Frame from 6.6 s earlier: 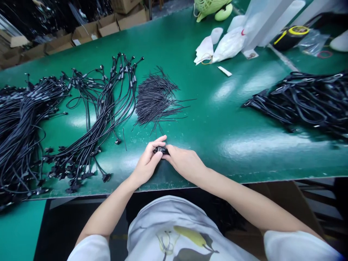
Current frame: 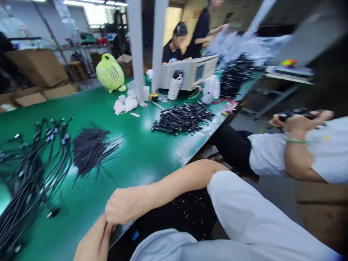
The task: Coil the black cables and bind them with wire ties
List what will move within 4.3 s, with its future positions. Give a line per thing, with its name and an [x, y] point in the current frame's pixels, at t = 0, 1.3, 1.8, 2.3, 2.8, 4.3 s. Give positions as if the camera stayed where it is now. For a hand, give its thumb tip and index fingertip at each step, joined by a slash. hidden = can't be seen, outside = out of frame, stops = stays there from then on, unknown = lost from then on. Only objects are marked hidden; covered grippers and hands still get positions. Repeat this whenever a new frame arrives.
black cable: hidden [93, 246] [101, 208] [103, 206] [105, 204] [100, 219]
black wire tie: hidden hidden [103, 141] [106, 141] [100, 216] hidden
left hand: [117, 219]/[120, 228] [101, 218]/[108, 239] [98, 218]/[108, 223] unknown
right hand: [109, 222]/[117, 215] [105, 224]/[109, 216] [105, 140]/[109, 141] [112, 144]/[110, 144] [109, 222]/[110, 221] [106, 207]/[108, 209]

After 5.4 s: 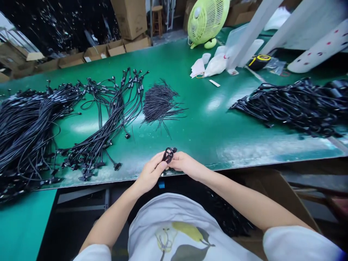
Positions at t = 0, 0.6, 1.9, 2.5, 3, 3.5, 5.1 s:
black cable: [168, 157] [169, 143] [173, 150] [174, 158] [175, 148] [176, 150] hidden
left hand: [167, 161]/[172, 154] [164, 151]/[159, 133] [170, 152]/[172, 146] [166, 158]/[172, 164] [171, 148]/[174, 141] [182, 155]/[180, 138] [100, 144]/[98, 134]
right hand: [163, 159]/[166, 169] [179, 149]/[174, 140] [172, 158]/[169, 154] [174, 159]/[178, 171] [170, 153]/[173, 157] [176, 152]/[174, 148] [119, 106]/[115, 107]

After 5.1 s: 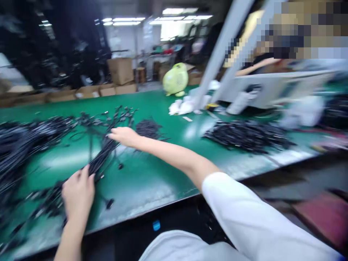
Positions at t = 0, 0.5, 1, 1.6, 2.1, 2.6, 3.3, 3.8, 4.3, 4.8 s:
black cable: [101, 154] [156, 129] [257, 84] [159, 96] [178, 90] [136, 165] [128, 165] [154, 177] [160, 178] [169, 188]

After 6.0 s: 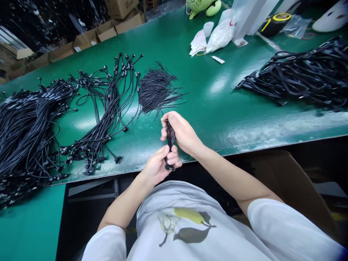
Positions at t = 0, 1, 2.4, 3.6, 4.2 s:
black cable: [170, 144] [167, 145] [169, 165] [149, 138] [158, 140]
black wire tie: hidden hidden hidden [180, 78] [170, 124]
left hand: [170, 143]/[173, 150] [165, 148]/[172, 156] [169, 165]/[172, 172] [149, 138]/[153, 145] [158, 140]/[161, 136]
right hand: [173, 114]/[164, 120] [164, 137]/[168, 137] [172, 162]/[177, 160] [186, 81]/[185, 82] [173, 123]/[173, 125]

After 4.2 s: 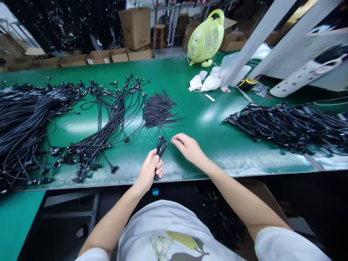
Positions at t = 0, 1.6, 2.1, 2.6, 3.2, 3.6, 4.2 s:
black cable: [159, 154] hidden [173, 140] [169, 161] [164, 158] [162, 159] [167, 162]

